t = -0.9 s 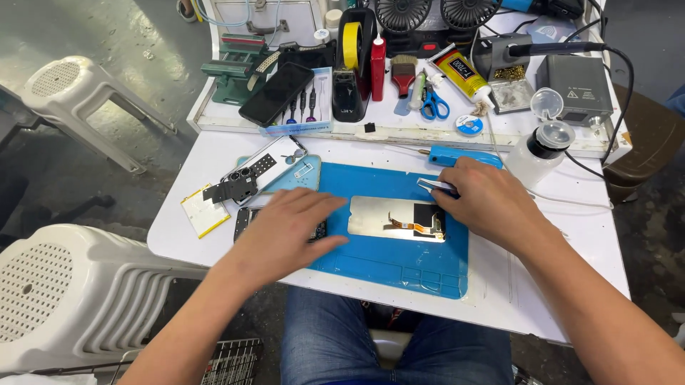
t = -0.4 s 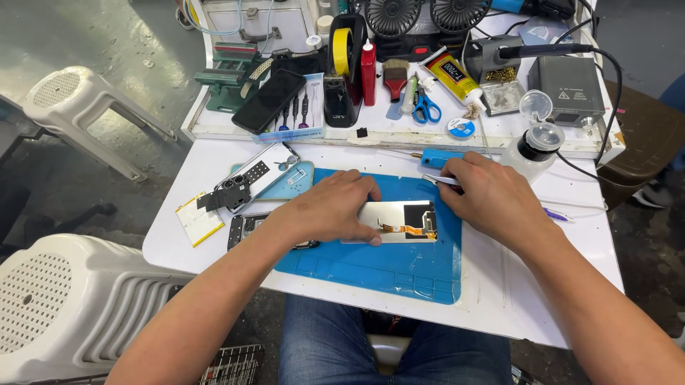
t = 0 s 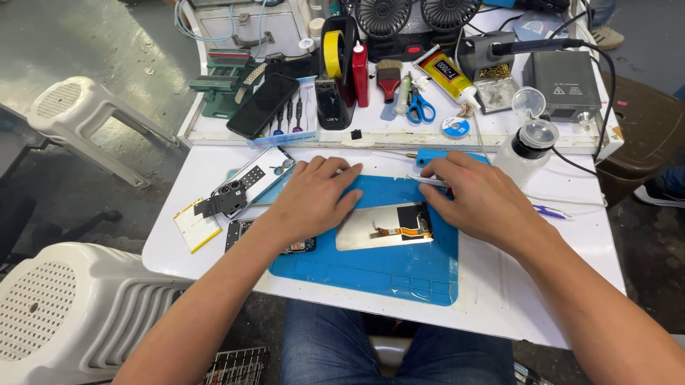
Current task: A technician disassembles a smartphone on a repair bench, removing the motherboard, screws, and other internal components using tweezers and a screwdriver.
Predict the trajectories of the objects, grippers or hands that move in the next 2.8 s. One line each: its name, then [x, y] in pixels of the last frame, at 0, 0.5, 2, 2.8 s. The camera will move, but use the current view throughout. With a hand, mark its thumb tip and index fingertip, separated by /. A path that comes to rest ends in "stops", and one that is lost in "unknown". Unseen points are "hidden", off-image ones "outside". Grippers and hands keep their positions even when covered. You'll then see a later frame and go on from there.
silver phone display panel with orange flex cable: [384, 227] [386, 225] [383, 230] [370, 193]
left hand: [355, 196]/[357, 172] [371, 235]/[382, 198] [363, 223]/[384, 217] [350, 217]/[372, 163]

